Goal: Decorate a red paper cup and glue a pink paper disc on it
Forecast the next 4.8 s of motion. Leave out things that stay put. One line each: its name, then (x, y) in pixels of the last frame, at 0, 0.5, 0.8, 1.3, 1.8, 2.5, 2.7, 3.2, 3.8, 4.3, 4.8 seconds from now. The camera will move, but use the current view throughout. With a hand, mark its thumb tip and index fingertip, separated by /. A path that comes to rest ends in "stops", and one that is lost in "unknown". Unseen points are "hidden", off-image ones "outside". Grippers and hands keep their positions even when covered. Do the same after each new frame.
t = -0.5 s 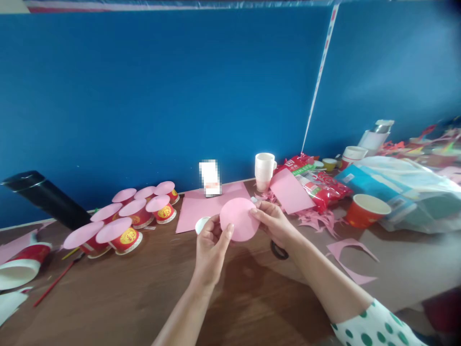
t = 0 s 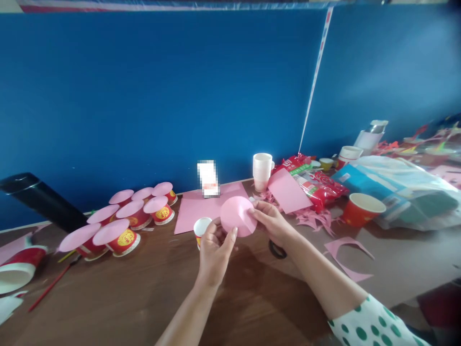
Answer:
pink paper disc: (238, 216) (241, 245) stops
white and blue glue stick: (255, 203) (255, 203) (255, 203) (255, 203) (252, 202) (230, 249) (250, 232) (252, 245) (244, 253) (245, 251) (252, 249)
left hand: (237, 228)/(231, 220) (225, 245)/(222, 232) (239, 267)/(241, 264) (238, 268)/(239, 267) (240, 270)/(243, 267) (226, 253)/(229, 237) (244, 271)/(245, 253) (236, 265)/(241, 265) (235, 264)/(239, 263) stops
right hand: (250, 209)/(250, 213) (254, 236)/(251, 230) (259, 243)/(258, 237) (268, 214)/(267, 213) (257, 207)/(255, 202) (234, 254)/(230, 251) (256, 233)/(254, 230) (250, 249)/(248, 248) (241, 258)/(238, 256) (242, 256)/(241, 257) (249, 249)/(249, 253)

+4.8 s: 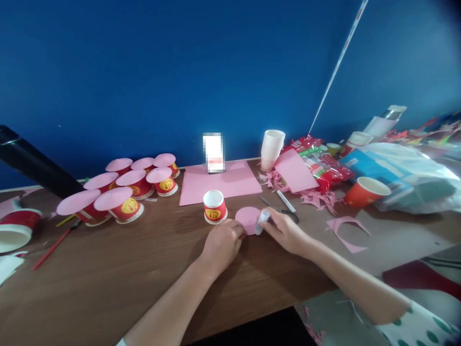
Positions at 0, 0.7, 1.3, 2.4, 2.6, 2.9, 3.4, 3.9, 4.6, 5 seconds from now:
white and blue glue stick: (262, 221) (258, 221) (256, 215) (254, 223) (254, 224) (260, 225) (263, 216) (257, 222) (261, 217) (273, 199)
right hand: (262, 220)/(261, 224) (256, 225)/(256, 225) (255, 218)/(256, 219) (251, 229)/(251, 228) (252, 230)/(251, 228) (259, 228)/(258, 227) (261, 219)/(259, 217) (254, 226)/(254, 226) (256, 222)/(257, 223) (269, 204)/(269, 200)

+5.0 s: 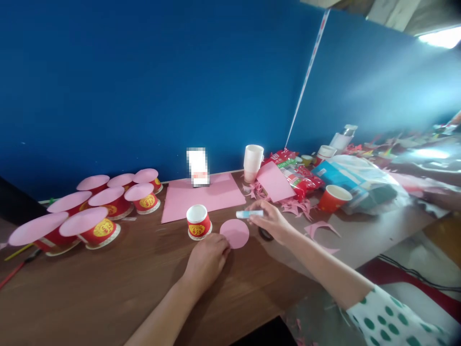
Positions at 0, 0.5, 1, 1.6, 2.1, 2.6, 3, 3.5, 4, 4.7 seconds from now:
pink paper disc: (235, 233) (235, 233) (235, 239) (228, 213) (226, 206) (246, 192) (238, 196) stops
white and blue glue stick: (249, 213) (252, 197) (250, 201) stops
left hand: (228, 248)/(230, 251) (229, 245)/(230, 247) (227, 246)/(230, 246) (210, 227)/(211, 217) (210, 219)/(213, 222) (238, 204)/(235, 206) (233, 207)/(230, 208) (233, 207)/(231, 208) (236, 208)/(232, 205) (238, 209)/(231, 204)
right hand: (251, 217)/(251, 212) (253, 197)/(253, 196) (244, 234)/(244, 230) (240, 208)/(239, 199) (235, 200)/(235, 190) (249, 195)/(245, 196) (242, 197)/(240, 198) (241, 198)/(239, 198) (239, 199)/(237, 196) (238, 206)/(237, 196)

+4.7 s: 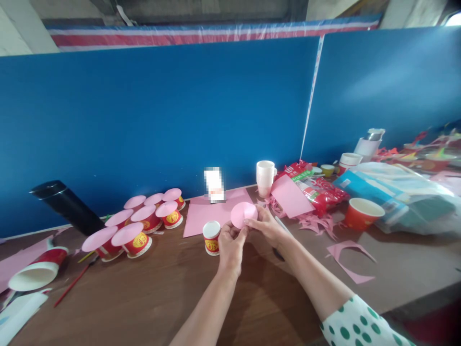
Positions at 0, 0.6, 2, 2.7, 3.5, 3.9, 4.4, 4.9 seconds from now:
pink paper disc: (244, 215) (243, 215) (244, 218) (248, 213) (228, 237) (215, 228) (216, 241) (208, 217)
left hand: (247, 225)/(242, 220) (246, 225)/(236, 217) (248, 229)/(235, 218) (245, 230)/(237, 225) (218, 232)/(214, 223) (208, 239)/(201, 226) (203, 239)/(203, 232) (197, 214)/(198, 215)
right hand: (247, 222)/(247, 212) (247, 221)/(245, 211) (247, 219)/(246, 212) (254, 209)/(255, 210) (240, 226)/(231, 219) (222, 243)/(218, 239) (228, 237)/(226, 236) (219, 210)/(219, 211)

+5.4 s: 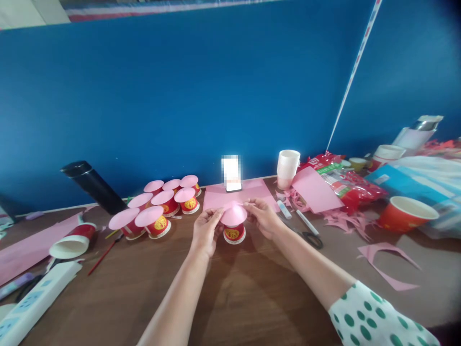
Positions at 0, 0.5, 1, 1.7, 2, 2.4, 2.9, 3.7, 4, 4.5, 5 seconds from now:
left hand: (224, 209)/(219, 211) (224, 210)/(220, 211) (224, 212)/(219, 210) (225, 214)/(219, 211) (224, 214)/(220, 211) (231, 222)/(213, 207) (237, 233)/(213, 214) stops
right hand: (244, 203)/(246, 203) (241, 207)/(242, 203) (242, 209)/(241, 205) (242, 211)/(243, 206) (241, 212)/(242, 206) (242, 210)/(242, 206) (248, 226)/(240, 208) (240, 240)/(228, 227) (240, 239)/(229, 226) (240, 240)/(229, 226) (244, 238)/(232, 225)

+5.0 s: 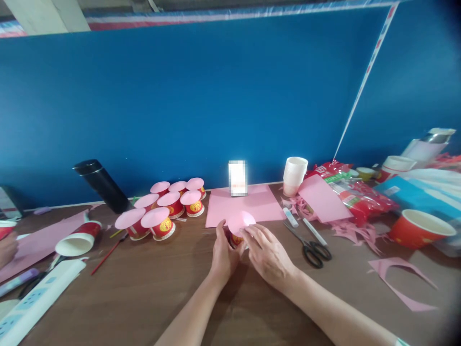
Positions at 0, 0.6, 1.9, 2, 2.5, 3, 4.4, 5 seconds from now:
right hand: (251, 244)/(239, 231) (249, 245)/(238, 231) (248, 242)/(236, 231) (248, 242)/(236, 231) (257, 240)/(245, 229) (260, 234)/(250, 224) (261, 235)/(254, 219) (253, 236)/(253, 222)

